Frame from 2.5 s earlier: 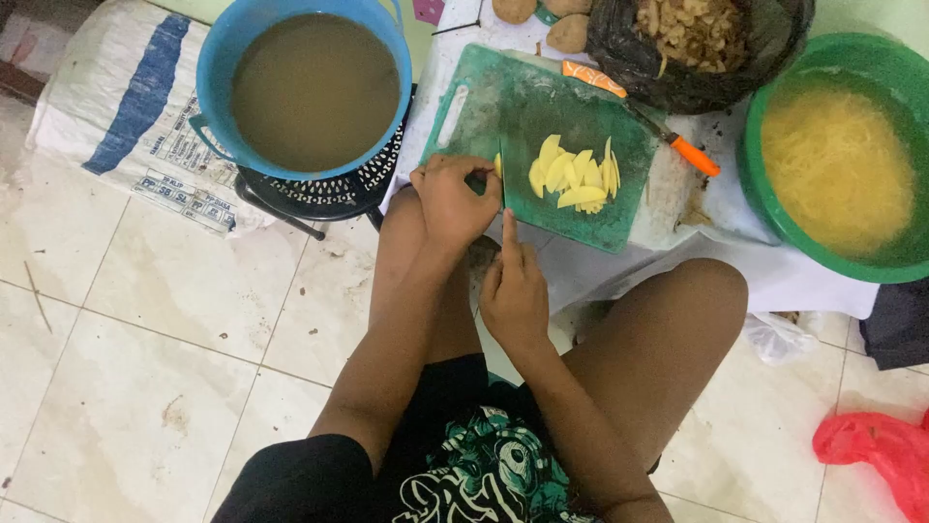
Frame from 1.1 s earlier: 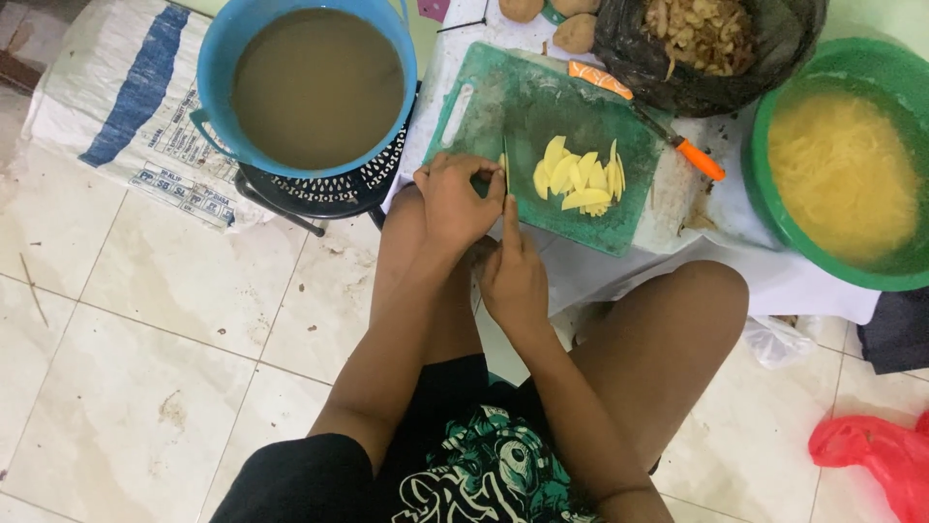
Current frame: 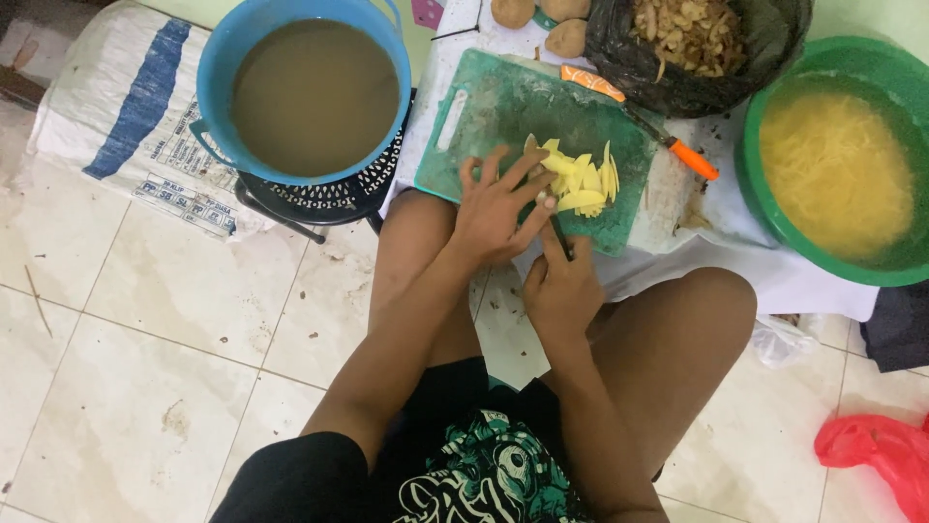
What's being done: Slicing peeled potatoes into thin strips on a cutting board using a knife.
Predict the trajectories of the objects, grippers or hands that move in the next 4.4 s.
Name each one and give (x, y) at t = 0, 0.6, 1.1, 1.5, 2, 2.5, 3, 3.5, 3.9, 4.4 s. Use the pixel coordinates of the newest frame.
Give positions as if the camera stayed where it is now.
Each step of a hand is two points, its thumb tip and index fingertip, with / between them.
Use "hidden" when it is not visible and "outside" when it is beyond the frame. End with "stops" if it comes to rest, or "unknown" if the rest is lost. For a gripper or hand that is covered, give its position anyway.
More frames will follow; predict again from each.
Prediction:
black-handled knife: (552, 211) (540, 204) (511, 205) (517, 201) (517, 203) (542, 201) (507, 206) stops
left hand: (552, 197)/(552, 175) (484, 166)/(485, 142) (497, 172)/(503, 163) (500, 167)/(504, 163) (504, 169)/(504, 159) (502, 182)/(509, 166) (492, 176)/(489, 178) stops
right hand: (554, 254)/(539, 217) (541, 251)/(552, 207) (513, 248)/(519, 204) (518, 247)/(526, 202) (520, 246)/(525, 202) (545, 244)/(551, 198) (511, 256)/(516, 210) (510, 256)/(514, 209) stops

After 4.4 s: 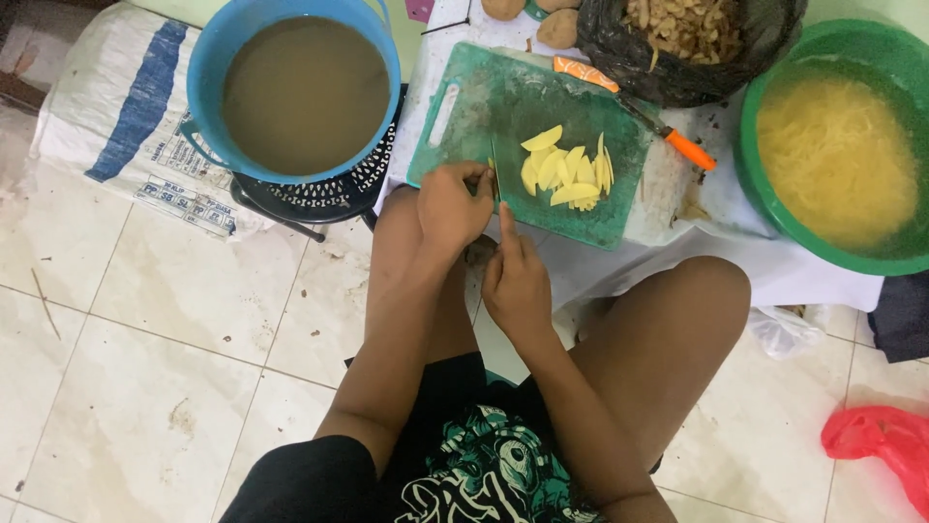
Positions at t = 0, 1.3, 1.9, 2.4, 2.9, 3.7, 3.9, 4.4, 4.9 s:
black-handled knife: (499, 196) (536, 193) (533, 208) (629, 222) (643, 224) stops
pile of potato slices: (556, 167) (556, 167) (556, 167) (574, 169) (583, 170) (557, 157) (542, 147) (521, 140) (539, 140)
left hand: (486, 173)/(487, 176) (522, 181)/(525, 169) (529, 155)/(524, 138) (563, 201)/(576, 176) (566, 180)/(579, 169) (546, 159)/(547, 153) (515, 140)/(530, 126) (571, 196)/(585, 181) (524, 116)/(534, 91)
right hand: (503, 253)/(505, 202) (547, 240)/(529, 203) (550, 258)/(537, 222) (638, 268)/(643, 230) (650, 267)/(656, 231) stops

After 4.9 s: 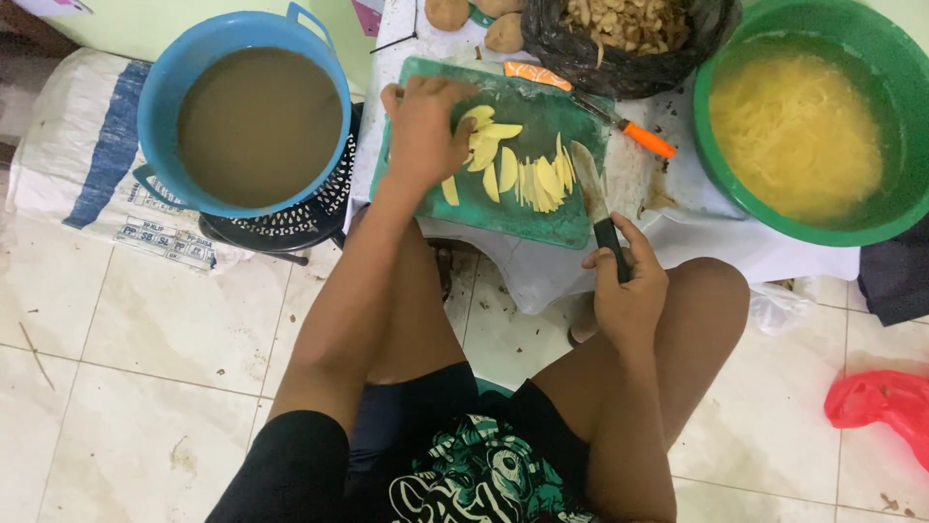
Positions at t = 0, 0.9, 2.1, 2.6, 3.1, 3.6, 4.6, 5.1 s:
black-handled knife: (599, 212) (606, 223) (543, 212) (529, 213) (548, 213) (487, 245) (541, 172) (537, 136)
thin potato slice: hidden hidden hidden hidden (479, 164) (390, 129) (399, 126) (399, 125)
pile of potato slices: (486, 141) (473, 128) (466, 134) (466, 134) (466, 134) (466, 134) (466, 134) (465, 123)
left hand: (471, 119)/(476, 94) (515, 155)/(509, 165) (483, 174)/(487, 183) (489, 196)/(491, 204) (471, 170)/(477, 167) (390, 136)/(390, 133) (399, 135)/(399, 133) (400, 134)/(400, 133)
right hand: (609, 253)/(611, 215) (619, 264)/(619, 229) (572, 252)/(563, 226) (557, 247)/(545, 217) (570, 252)/(563, 221) (515, 264)/(499, 244) (586, 163)/(572, 159) (583, 120)/(571, 123)

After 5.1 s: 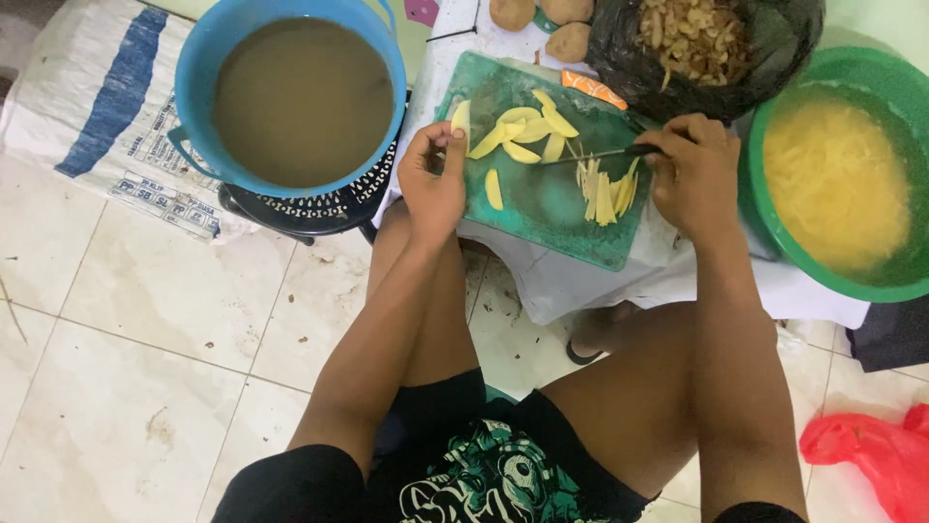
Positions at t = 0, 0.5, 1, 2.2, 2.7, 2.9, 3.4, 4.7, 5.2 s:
black-handled knife: (598, 154) (566, 199) (552, 143) (520, 210) (505, 213) (506, 211) (502, 204) (500, 209) (515, 211)
small peeled potato wedge: (493, 189) (493, 189) (469, 108) stops
thin potato slice: (460, 122) (447, 121) (454, 123) (493, 186) stops
pile of potato slices: (525, 129) (527, 119) (529, 110) (542, 105) stops
left hand: (461, 131)/(460, 130) (447, 129)/(447, 126) (455, 132)/(450, 128) (484, 184)/(487, 181) (488, 192)/(488, 189) stops
right hand: (649, 146)/(636, 146) (608, 199)/(596, 192) (584, 159)/(582, 147) (536, 251)/(533, 211) (519, 266)/(512, 221) (522, 263)/(513, 219) (513, 250)/(509, 204) (513, 259)/(509, 214) (527, 256)/(523, 213)

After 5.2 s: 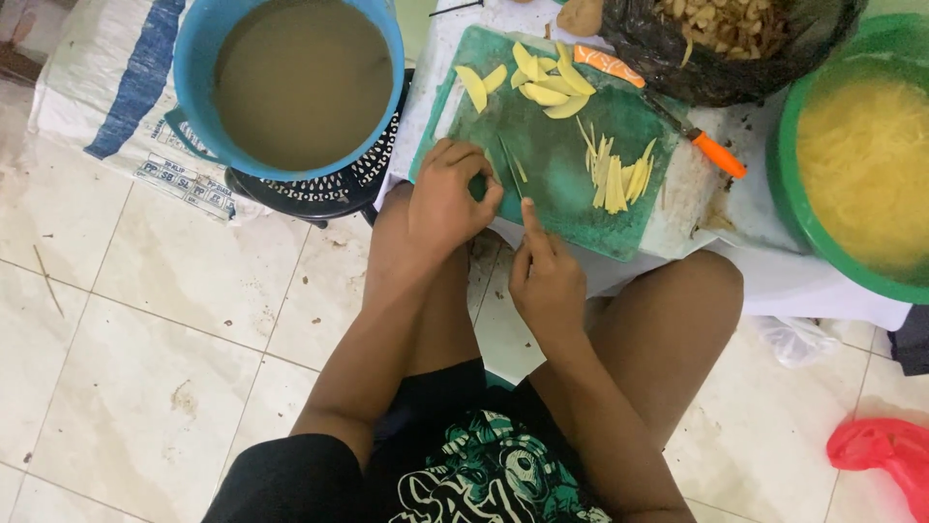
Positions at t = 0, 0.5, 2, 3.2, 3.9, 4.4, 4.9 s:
black-handled knife: (520, 195) (505, 196) (501, 192) (495, 190) (509, 200) (513, 198) (567, 195)
thin potato slice: (493, 173) (492, 172) hidden (516, 165) (516, 165) (516, 165) (569, 156)
left hand: (488, 175)/(491, 179) (487, 176)/(488, 179) (485, 177)/(486, 179) (467, 161)/(470, 164) (474, 161)/(475, 162) (453, 153)/(461, 140) (459, 111)/(464, 93)
right hand: (532, 242)/(527, 196) (521, 249)/(515, 206) (518, 245)/(512, 200) (515, 246)/(507, 200) (526, 249)/(521, 204) (528, 243)/(523, 198) (577, 236)/(579, 192)

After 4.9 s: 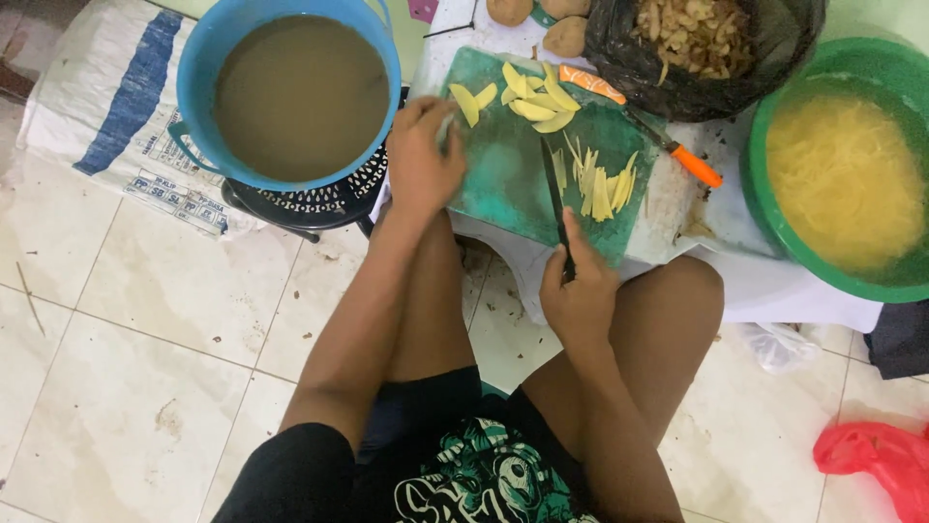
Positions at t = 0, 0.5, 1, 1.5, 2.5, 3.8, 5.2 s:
black-handled knife: (557, 206) (546, 206) (531, 209) (515, 210) (513, 208) (511, 204) (517, 200)
small peeled potato wedge: (464, 103) (462, 99) (464, 192) (485, 162) (503, 184) (497, 181) (496, 174)
left hand: (454, 128)/(459, 110) (463, 118)/(462, 66) (452, 183)/(459, 175) (477, 164)/(480, 158) (498, 195)/(494, 188) (495, 192)/(494, 192) (492, 186)/(492, 186)
right hand: (567, 246)/(569, 204) (555, 251)/(560, 209) (545, 246)/(541, 206) (529, 250)/(526, 208) (522, 254)/(518, 211) (520, 253)/(518, 208) (524, 251)/(523, 204)

